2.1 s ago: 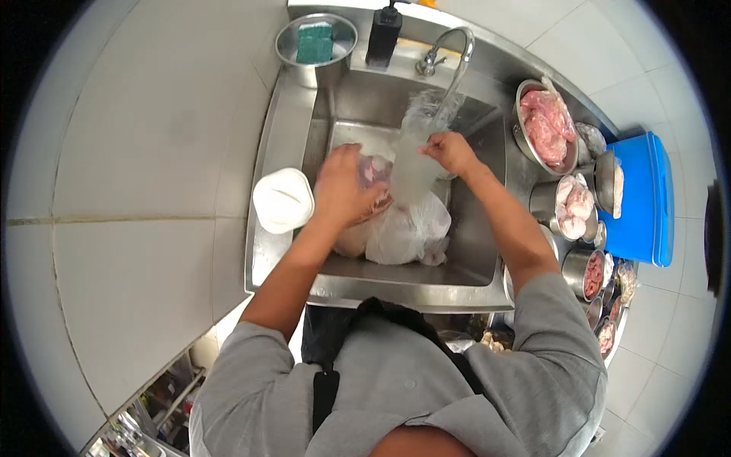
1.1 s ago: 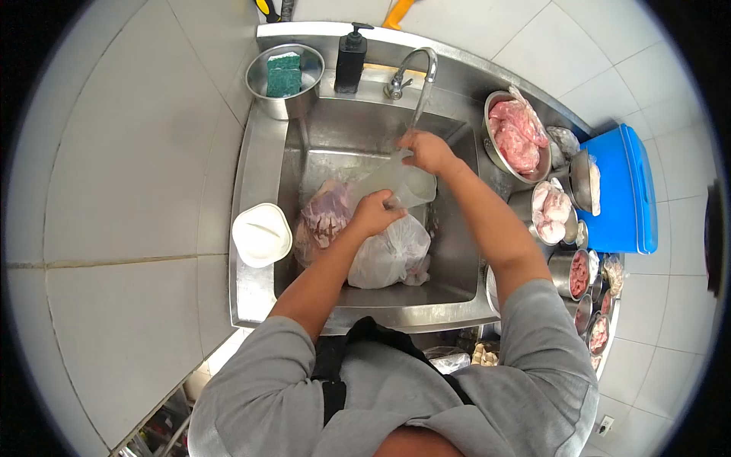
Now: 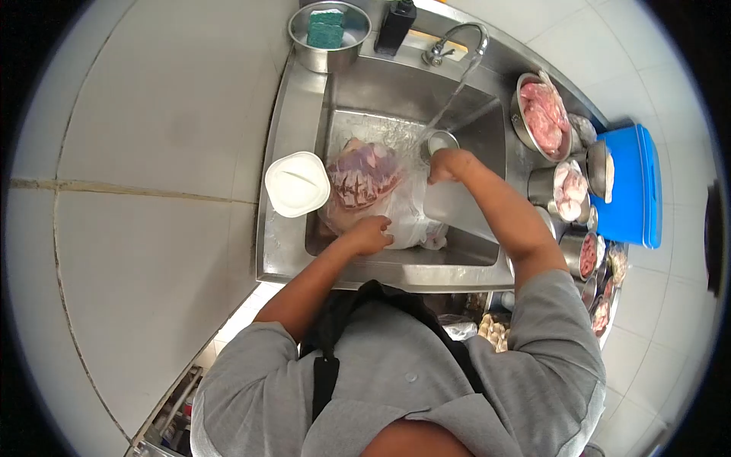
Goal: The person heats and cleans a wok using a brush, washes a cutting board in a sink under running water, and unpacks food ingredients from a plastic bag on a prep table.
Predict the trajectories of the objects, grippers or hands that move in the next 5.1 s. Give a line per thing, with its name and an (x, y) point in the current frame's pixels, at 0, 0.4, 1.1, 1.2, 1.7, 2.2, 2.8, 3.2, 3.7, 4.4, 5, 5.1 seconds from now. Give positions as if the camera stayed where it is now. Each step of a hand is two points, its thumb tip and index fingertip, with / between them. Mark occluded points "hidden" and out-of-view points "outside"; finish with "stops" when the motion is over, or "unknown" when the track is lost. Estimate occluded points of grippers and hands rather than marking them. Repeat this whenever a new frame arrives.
translucent plastic pitcher: (437, 197) (433, 159) (405, 159) (403, 156) (403, 159) (412, 157) stops
left hand: (391, 240)/(386, 223) (352, 272)/(347, 248) (320, 388)/(320, 389) (325, 391)/(325, 392) (306, 376)/(307, 376) (300, 372)/(299, 372) (303, 372)/(303, 371) (305, 375)/(306, 372) (302, 369)/(300, 365) (296, 410)/(295, 394) outside outside
right hand: (426, 182)/(441, 173) (449, 138)/(449, 150) (423, 153)/(412, 158) (421, 152)/(409, 158) (420, 154)/(408, 159) (423, 159)/(417, 161) (421, 157)/(414, 160) stops

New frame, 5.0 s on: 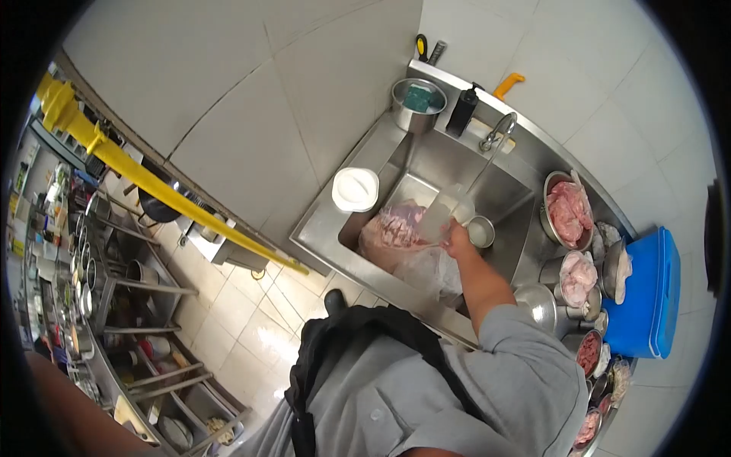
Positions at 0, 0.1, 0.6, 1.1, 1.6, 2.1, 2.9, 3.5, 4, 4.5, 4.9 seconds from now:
translucent plastic pitcher: (445, 214) (446, 214) (446, 212) (449, 213) (450, 211) (451, 212) (450, 212) (453, 211) (452, 211) (470, 196) (488, 174)
left hand: (281, 407)/(276, 358) (275, 402)/(270, 354) (246, 395)/(241, 350) (239, 364)/(237, 314) (288, 305)/(298, 289) (272, 343)/(273, 346) (269, 343)/(270, 344) (271, 348)/(273, 350) (274, 351)/(276, 353) (337, 269)/(340, 271) (458, 146)/(462, 145)
right hand: (450, 217)/(445, 221) (451, 214)/(446, 218) (452, 218)/(447, 220) (452, 219)/(447, 219) (451, 219)/(446, 220) (451, 220)/(447, 221) (451, 219)/(446, 222) (453, 217)/(449, 221) (453, 216)/(447, 221) (474, 203)/(471, 206) (499, 183)/(494, 187)

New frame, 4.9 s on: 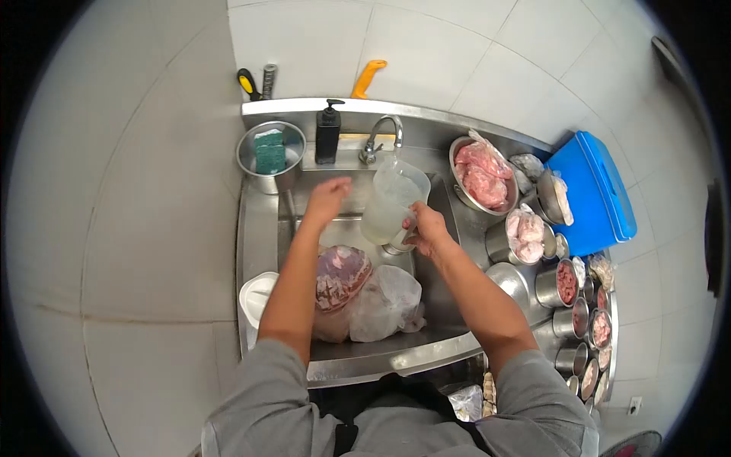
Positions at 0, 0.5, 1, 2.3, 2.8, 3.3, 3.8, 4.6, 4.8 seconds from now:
translucent plastic pitcher: (394, 202) (392, 194) (389, 189) (405, 273) outside outside hidden hidden hidden
white plastic lid: (258, 298) hidden hidden (267, 296) (279, 340) outside hidden hidden hidden
chrome faucet handle: (369, 154) (373, 153) (373, 152) (384, 194) hidden hidden hidden hidden hidden
left hand: (346, 191)/(348, 184) (365, 162)/(376, 150) (364, 161)/(379, 151) (304, 331)/(273, 305) (299, 359)/(294, 352) outside unknown
right hand: (412, 207)/(406, 211) (410, 201)/(407, 207) (405, 200)/(400, 207) (445, 286)/(437, 287) outside unknown

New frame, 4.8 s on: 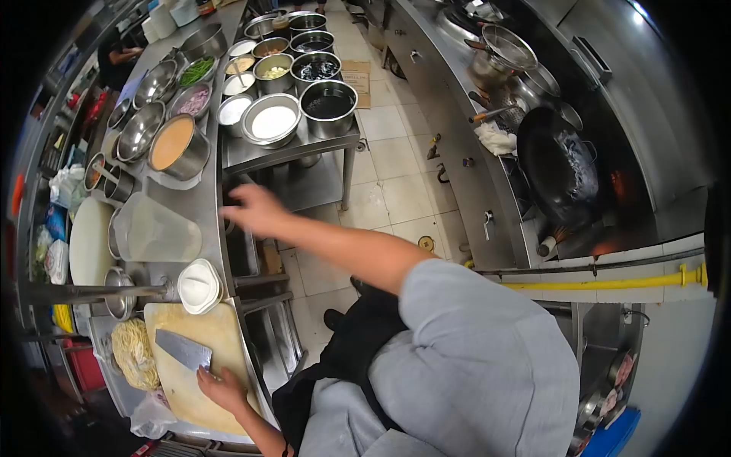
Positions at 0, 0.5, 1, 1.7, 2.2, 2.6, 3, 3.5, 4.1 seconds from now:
steel cleaver: (186, 352) (192, 360) (192, 360) (183, 412) (177, 426) (197, 408) (96, 218) (83, 246) (78, 259)
beige cleaning cloth: (496, 137) (493, 136) (256, 391) (219, 424) (204, 435) (198, 444) (199, 419) (141, 344) (140, 277)
left hand: (221, 373)/(200, 368) (292, 340)/(281, 331) (244, 392)/(241, 364) (211, 435)/(199, 415) (192, 441)/(174, 423) (186, 456)/(162, 428) (178, 426)/(178, 408) (134, 348)/(133, 344) (121, 315)/(125, 321)
right hand: (234, 207)/(247, 194) (482, 143)/(489, 142) (230, 362)/(226, 352) (219, 411)/(211, 398) (206, 425)/(215, 421) (204, 395)/(216, 388) (72, 203)/(74, 179) (83, 227)/(77, 233) (96, 257)/(88, 257)

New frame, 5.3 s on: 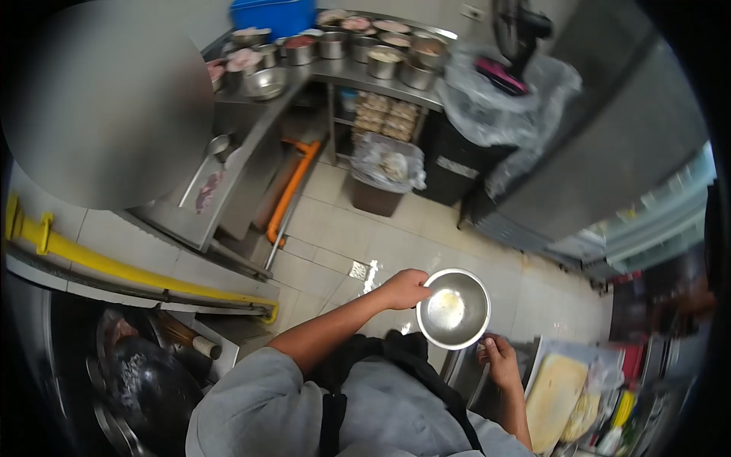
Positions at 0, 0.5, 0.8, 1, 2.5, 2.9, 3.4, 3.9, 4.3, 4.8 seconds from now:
small steel bowl: (452, 308) (357, 158) (249, 102) (225, 108) (301, 98) (444, 354) (565, 438) (566, 455) stops
clear plastic bag with purple food pieces: (605, 372) (605, 372) (605, 372) (605, 372) (605, 372) (605, 372) (605, 372) (603, 379) (614, 400) (579, 389)
left hand: (430, 293)/(423, 293) (326, 148)/(322, 150) (192, 114)/(200, 114) (160, 122)/(167, 127) (245, 108)/(240, 97) (395, 191)/(401, 185) (516, 279)/(519, 277) (604, 373)/(614, 365) (611, 395)/(615, 397) (566, 395)/(562, 392)
right hand: (487, 341)/(485, 340) (385, 155)/(392, 164) (270, 90)/(278, 94) (239, 97)/(247, 100) (318, 97)/(322, 101) (461, 359)/(459, 361) (564, 446)/(562, 442) (589, 412)/(588, 415) (615, 391)/(616, 397) (596, 390)/(603, 398)

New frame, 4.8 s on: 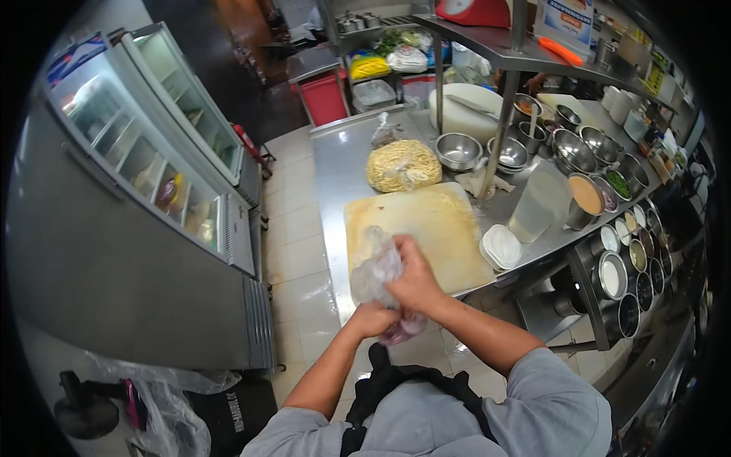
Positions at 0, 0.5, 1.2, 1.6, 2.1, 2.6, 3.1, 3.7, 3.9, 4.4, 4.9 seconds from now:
clear plastic bag with purple food pieces: (386, 288) (313, 347) (460, 342) (508, 374) (507, 366) (511, 300) hidden hidden hidden hidden hidden
stained plastic cutting board: (418, 241) (418, 241) (418, 241) (418, 241) (418, 241) (418, 241) (418, 241) (395, 277) (377, 298) outside outside
left hand: (402, 309)/(400, 303) (308, 345)/(305, 336) (458, 325)/(457, 326) (500, 385)/(497, 382) (508, 346)/(510, 349) (485, 346)/(489, 329) (368, 268)/(362, 253) (336, 244)/(328, 247) (312, 266)/(320, 275) outside unknown
right hand: (379, 278)/(386, 241) (345, 341)/(345, 334) (464, 346)/(468, 341) (512, 371)/(514, 363) (508, 360)/(508, 351) (512, 297)/(513, 299) (502, 281)/(511, 278) (450, 295)/(454, 300) (424, 321)/(416, 328) outside unknown

